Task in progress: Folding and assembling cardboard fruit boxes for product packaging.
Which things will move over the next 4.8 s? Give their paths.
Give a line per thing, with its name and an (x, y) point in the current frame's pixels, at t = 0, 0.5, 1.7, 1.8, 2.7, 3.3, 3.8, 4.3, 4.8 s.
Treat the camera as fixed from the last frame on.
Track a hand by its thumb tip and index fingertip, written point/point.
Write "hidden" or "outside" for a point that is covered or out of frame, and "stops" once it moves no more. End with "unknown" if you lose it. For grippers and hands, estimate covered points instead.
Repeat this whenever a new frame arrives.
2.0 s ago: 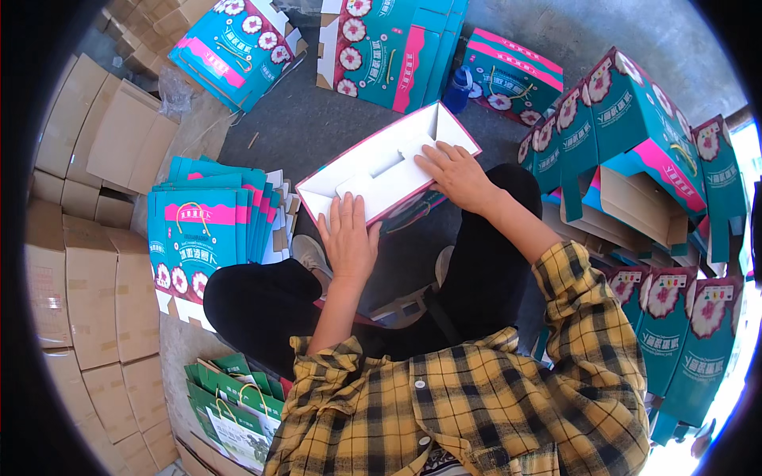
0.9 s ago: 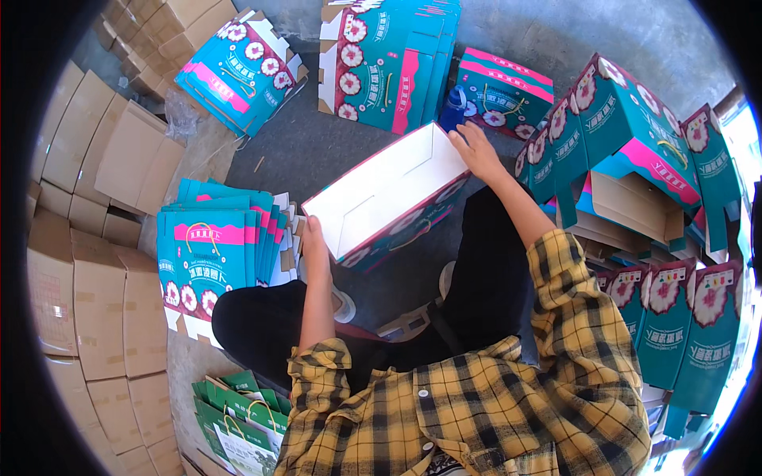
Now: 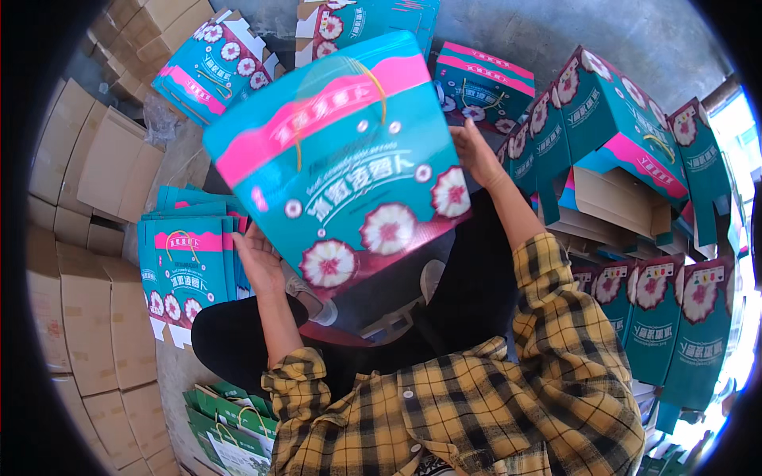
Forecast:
teal and pink fruit box: (345, 167) (328, 155) (401, 185) (399, 179) (412, 170) (415, 170) (418, 171) (405, 170) (399, 177)
left hand: (232, 232)/(255, 212) (225, 228)/(241, 206) (349, 169)/(343, 181) (351, 164)/(341, 175) (332, 167)/(330, 177) (351, 169)/(333, 163) (365, 189)/(344, 161) (348, 192)/(326, 164) (346, 200)/(335, 190)
right hand: (469, 114)/(438, 127) (453, 109)/(425, 120) (456, 176)/(463, 174) (456, 169)/(462, 169) (466, 139)/(469, 110) (478, 159)/(468, 119) (478, 160)/(471, 123) (487, 115)/(487, 126) (461, 171)/(476, 167)

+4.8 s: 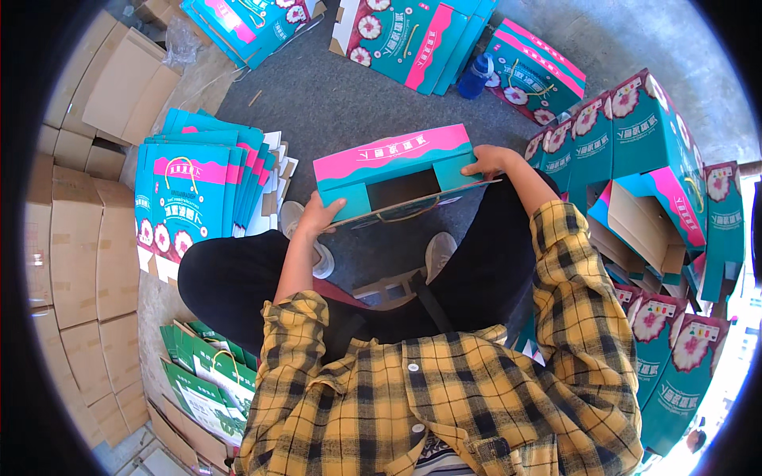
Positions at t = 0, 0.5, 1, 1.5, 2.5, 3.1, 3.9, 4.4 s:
teal and pink fruit box: (399, 176) (338, 229) (449, 120) (479, 101) (481, 91) stops
stack of assembled teal fruit boxes: (613, 164) (613, 164) (613, 164) (613, 164) (613, 164) (613, 164) (465, 188) (479, 190)
left hand: (346, 200)/(335, 189) (292, 265)/(274, 251) (361, 175)/(325, 146) (419, 131)/(381, 94) (344, 339)/(325, 312) (357, 356)/(342, 327) (366, 355)/(353, 333) (368, 353)/(357, 331)
right hand: (460, 170)/(475, 166) (400, 200)/(403, 180) (568, 155)/(579, 143) (554, 122)/(577, 109) (315, 308)/(309, 284) (360, 227)/(371, 222) (391, 228)/(401, 218) (409, 224)/(416, 216)

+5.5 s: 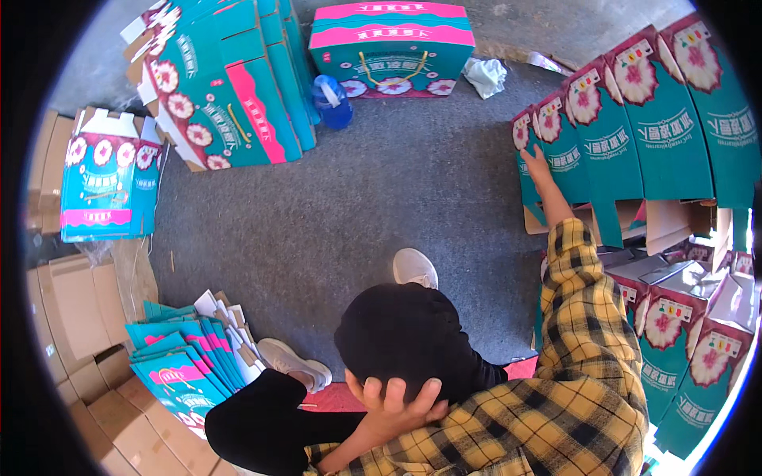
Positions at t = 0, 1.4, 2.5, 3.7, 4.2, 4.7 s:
teal and pink fruit box: (179, 390) (203, 422) (184, 422) (305, 299) (291, 312) (270, 344)
stack of assembled teal fruit boxes: (607, 149) (619, 199) stops
left hand: (443, 403)/(434, 380) (241, 428)/(240, 422) (202, 439)/(201, 428) (335, 369)/(323, 357) (310, 378)/(299, 367) (228, 422)/(214, 406)
right hand: (519, 147)/(534, 139) (438, 352)/(409, 322) (382, 320)/(370, 303) (316, 234)/(309, 231) (312, 227)/(302, 229) (345, 244)/(346, 214)

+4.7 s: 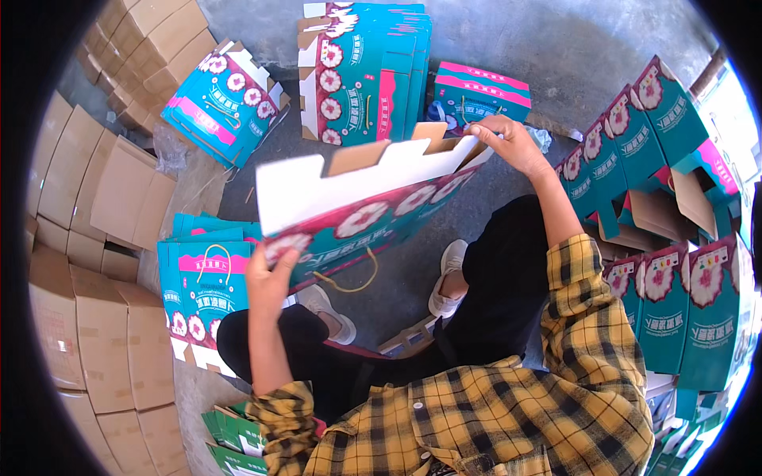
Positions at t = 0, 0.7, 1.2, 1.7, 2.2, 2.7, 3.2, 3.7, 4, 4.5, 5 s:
teal and pink fruit box: (369, 214) (373, 201) (395, 175) (382, 158) (393, 183) (387, 182) (397, 183) (406, 181) (402, 189) (387, 198) (383, 195)
left hand: (297, 246)/(295, 229) (282, 195)/(285, 182) (384, 204)/(356, 162) (394, 176)/(355, 146) (357, 210)/(338, 173) (371, 250)/(367, 206) (388, 253)/(378, 205) (391, 253)/(386, 224) (390, 265)/(383, 252) (350, 232)/(341, 220) (376, 254)/(368, 242)
right hand: (473, 128)/(471, 126) (446, 170)/(432, 178) (418, 135)/(421, 150) (382, 108)/(383, 122) (406, 147)/(406, 154) (412, 136)/(409, 137) (412, 127)/(409, 124) (412, 118)/(417, 100) (423, 123)/(409, 118) (435, 141)/(431, 141) (430, 142)/(425, 141)

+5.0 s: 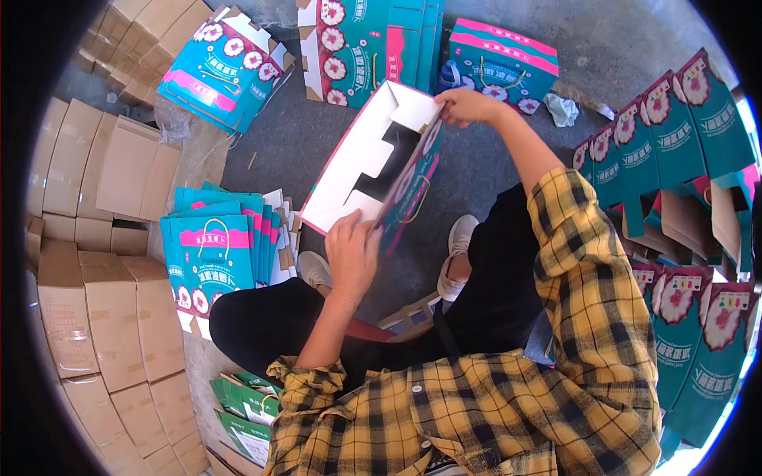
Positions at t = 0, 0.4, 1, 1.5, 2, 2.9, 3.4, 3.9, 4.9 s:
teal and pink fruit box: (381, 169) (368, 179) (367, 178) (357, 183) (377, 207) (375, 193) (387, 205) (379, 199) (385, 198)
left hand: (372, 236)/(363, 222) (340, 224)/(315, 207) (371, 233)/(357, 203) (341, 224)/(317, 204) (302, 226)/(325, 221) (280, 228)/(296, 213) (314, 216)/(313, 213) (329, 217)/(323, 215) (314, 222)/(316, 220)
right hand: (437, 109)/(432, 106) (423, 134)/(439, 120) (421, 175)/(395, 153) (409, 152)/(406, 128) (431, 103)/(427, 129) (427, 92)/(419, 110) (431, 152)/(446, 146) (425, 146)/(431, 150) (417, 128)/(426, 124)

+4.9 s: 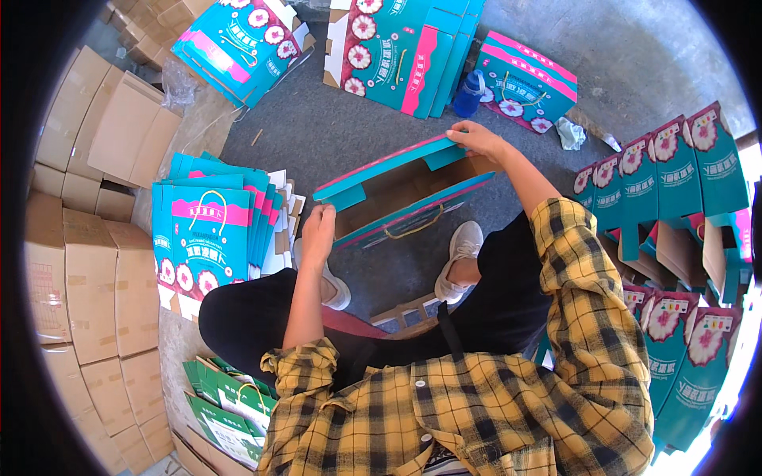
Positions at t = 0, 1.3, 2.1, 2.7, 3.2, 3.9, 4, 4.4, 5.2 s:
teal and pink fruit box: (405, 190) (401, 194) (401, 191) (404, 183) (445, 157) (462, 168) (467, 167) stops
left hand: (331, 202)/(329, 202) (352, 208)/(317, 196) (346, 209)/(328, 205) (339, 194)/(331, 198) (382, 176)/(368, 176) (412, 177)/(392, 169) (414, 175)/(394, 168) (418, 174)/(396, 162) (410, 172)/(390, 172)
right hand: (447, 128)/(452, 126) (451, 170)/(441, 137) (459, 174)/(473, 171) (467, 162)/(483, 158) (508, 147)/(516, 137) (502, 177)/(527, 158) (500, 175)/(528, 160) (503, 177)/(525, 158) (505, 169)/(533, 152)

